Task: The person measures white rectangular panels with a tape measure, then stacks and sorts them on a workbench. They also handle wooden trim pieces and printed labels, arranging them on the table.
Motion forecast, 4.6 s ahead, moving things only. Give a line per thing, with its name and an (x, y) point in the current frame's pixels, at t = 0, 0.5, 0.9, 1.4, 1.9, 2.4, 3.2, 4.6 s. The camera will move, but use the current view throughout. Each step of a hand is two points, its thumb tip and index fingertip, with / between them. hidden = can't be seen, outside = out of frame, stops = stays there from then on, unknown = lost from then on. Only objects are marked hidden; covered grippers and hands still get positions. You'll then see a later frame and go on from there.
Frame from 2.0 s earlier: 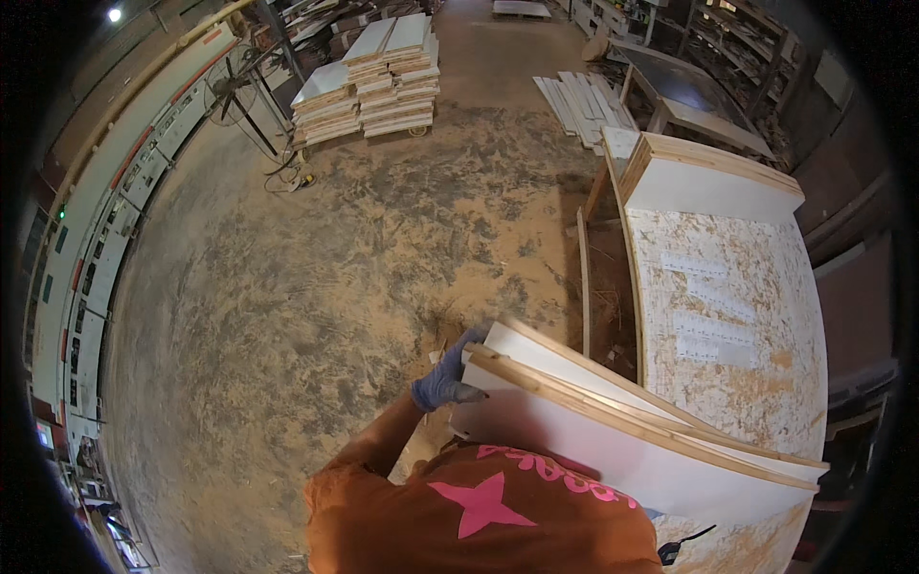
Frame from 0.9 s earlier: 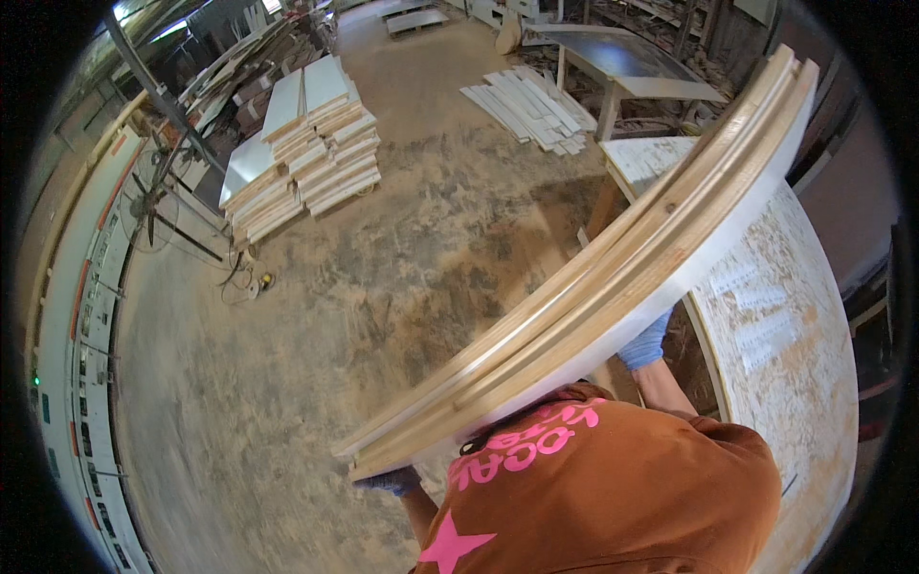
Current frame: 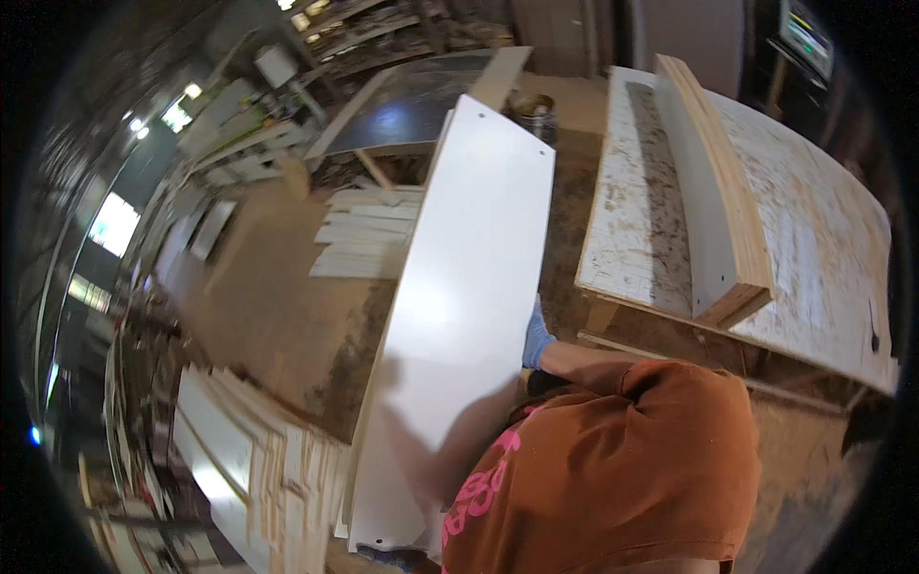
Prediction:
bundle of white rectangular panels: (452, 323) (429, 185) (408, 153) (414, 140) (414, 125) (430, 117) (439, 112) (439, 112)
left hand: (363, 544)/(353, 534) (310, 330)/(311, 336) (304, 253)/(309, 260) (320, 213)/(329, 222) (346, 136)/(346, 136) (410, 140)/(403, 131) (515, 280)/(529, 283) (712, 422)/(727, 409)
right hand: (533, 284)/(491, 292) (502, 197)/(472, 202) (485, 173)/(470, 181) (474, 163)/(458, 174) (431, 145)/(422, 157) (484, 174)/(476, 177) (465, 366)/(461, 363) (590, 562)/(584, 560)

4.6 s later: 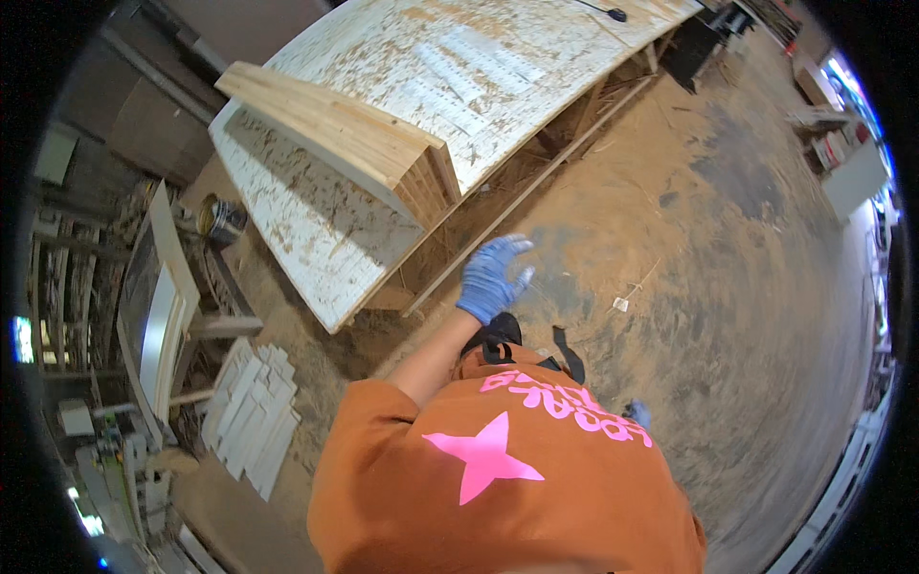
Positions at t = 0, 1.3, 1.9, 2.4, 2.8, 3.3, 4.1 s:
left hand: (528, 269)/(526, 246) (433, 184)/(414, 148) (418, 186)/(408, 156) (453, 142)/(430, 120) (484, 141)/(459, 126) (482, 132)/(434, 125) (470, 138)/(425, 127)
right hand: (630, 396)/(626, 399) (586, 158)/(583, 163) (573, 91)/(572, 89) (534, 84)/(536, 72) (521, 99)/(521, 80) (532, 103)/(524, 89) (538, 88)/(535, 76)

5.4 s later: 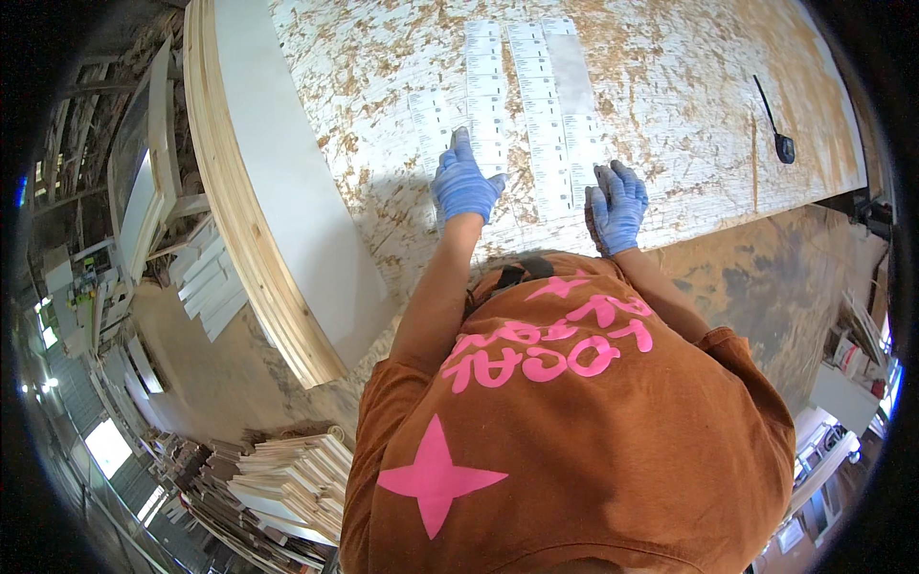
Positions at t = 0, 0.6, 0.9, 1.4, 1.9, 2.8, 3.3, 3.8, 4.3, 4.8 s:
strip of printed labels: (487, 98) (479, 98) (482, 100) (481, 98) (478, 101) (476, 101) (480, 100) (476, 102) (477, 110) (478, 116)
left hand: (501, 178)/(457, 134) (494, 174)/(462, 154) (495, 181)/(470, 152) (482, 177)/(462, 149) (486, 179)/(458, 151) (482, 179)/(471, 170) (497, 187)/(486, 162) (484, 171)/(479, 161) (484, 184)/(474, 174) (489, 194)/(480, 184)
right hand: (597, 191)/(603, 170) (590, 192)/(599, 171) (582, 196)/(597, 171) (576, 199)/(586, 173) (564, 215)/(578, 178) (565, 210)/(574, 180) (566, 206)/(573, 183) (572, 200)/(576, 180) (563, 197)/(564, 175) (563, 199)/(565, 176)

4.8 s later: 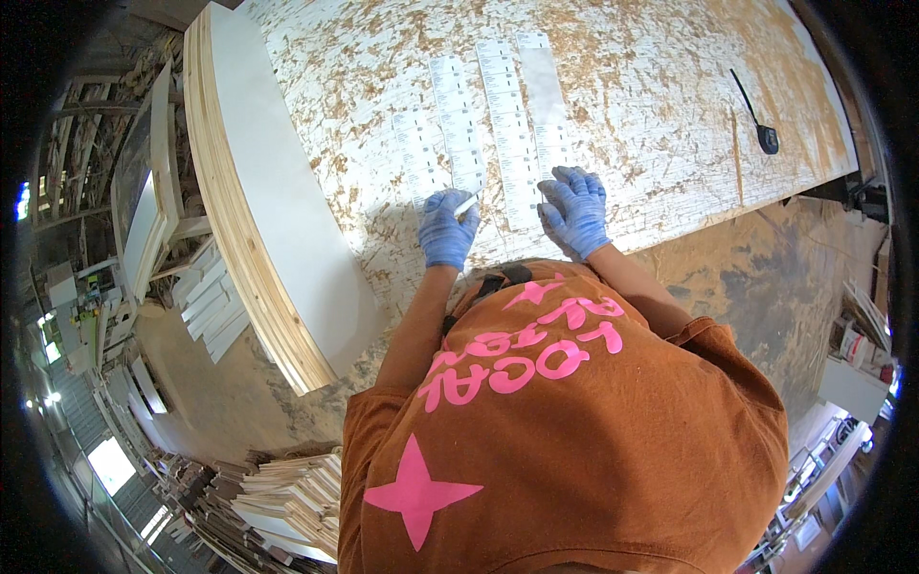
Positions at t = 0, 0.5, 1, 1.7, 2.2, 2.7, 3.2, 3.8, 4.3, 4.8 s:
strip of printed labels: (458, 132) (461, 136) (463, 143) (467, 149) (469, 150) (468, 153) (464, 150) (462, 151) (468, 156) (468, 156)
left hand: (473, 207)/(464, 198) (481, 219)/(474, 205) (487, 229)/(478, 213) (493, 237)/(482, 222) (491, 235)/(481, 223) (485, 235)/(478, 218) (484, 196)/(470, 165) (486, 192)/(469, 165) (460, 205)/(436, 177) (426, 224)/(403, 204)
right hand: (546, 208)/(546, 186) (541, 211)/(542, 191) (543, 213)/(542, 191) (546, 210)/(545, 191) (549, 209)/(547, 191) (563, 205)/(560, 186) (571, 200)/(574, 181) (571, 200)/(575, 181) (560, 221)/(569, 187) (562, 210)/(566, 190)

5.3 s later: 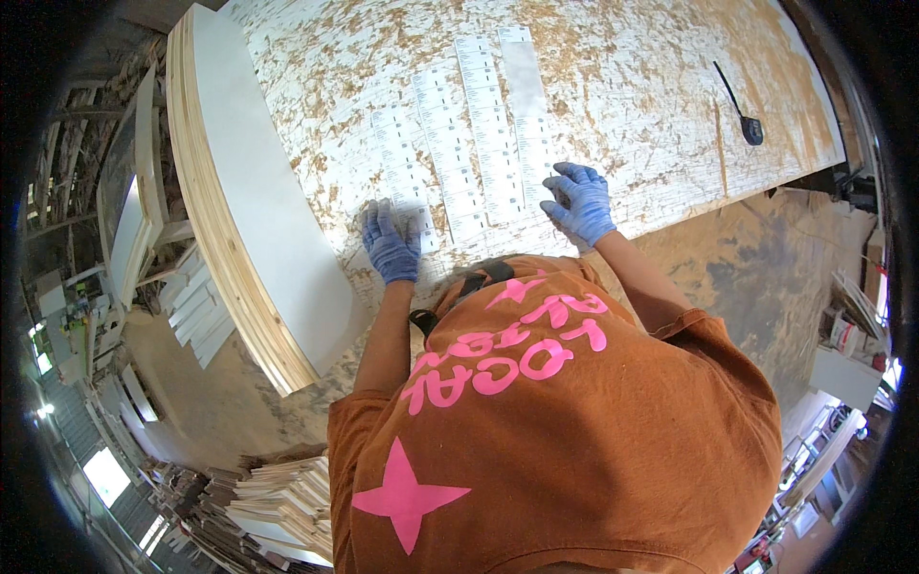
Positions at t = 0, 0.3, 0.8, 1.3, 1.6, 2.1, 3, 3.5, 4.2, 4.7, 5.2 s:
left hand: (409, 220)/(385, 202) (409, 219)/(385, 202) (411, 218)/(387, 200) (418, 213)/(391, 196) (426, 205)/(399, 188) (432, 238)/(415, 216) (434, 228)/(418, 206) (426, 249)/(410, 224) (438, 250)/(422, 225) (431, 251)/(419, 229) (422, 249)/(410, 231)
right hand: (547, 207)/(549, 182) (546, 194)/(548, 171) (548, 161)/(546, 145) (549, 109)/(548, 88) (440, 202)/(422, 186) (318, 318)/(297, 317) (296, 340)/(277, 330) (292, 379)/(270, 354) (335, 365)/(313, 349) (343, 359)/(321, 346) (568, 175)/(579, 155)

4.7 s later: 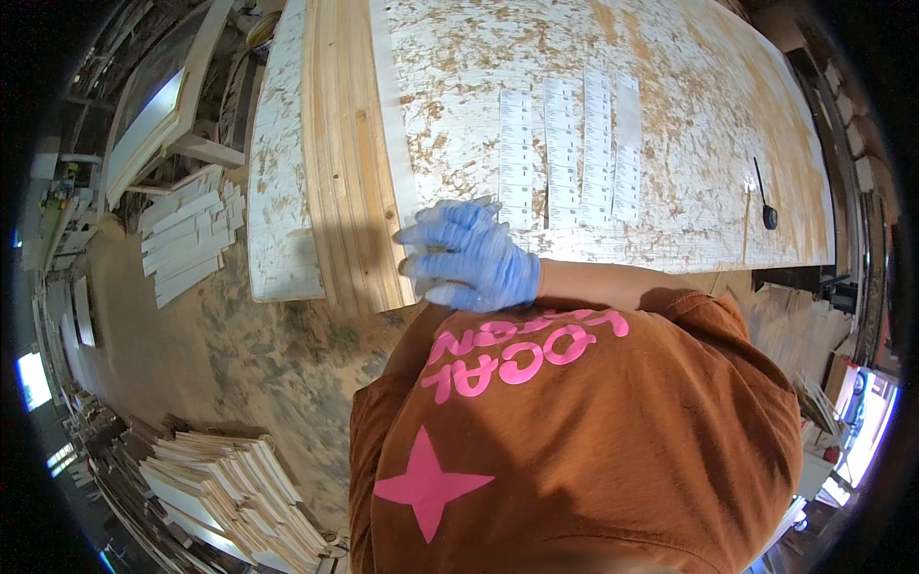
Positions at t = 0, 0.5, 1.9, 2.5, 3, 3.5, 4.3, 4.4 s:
right hand: (432, 296)/(413, 272) (634, 209)/(645, 196) (640, 223)/(652, 213) unknown

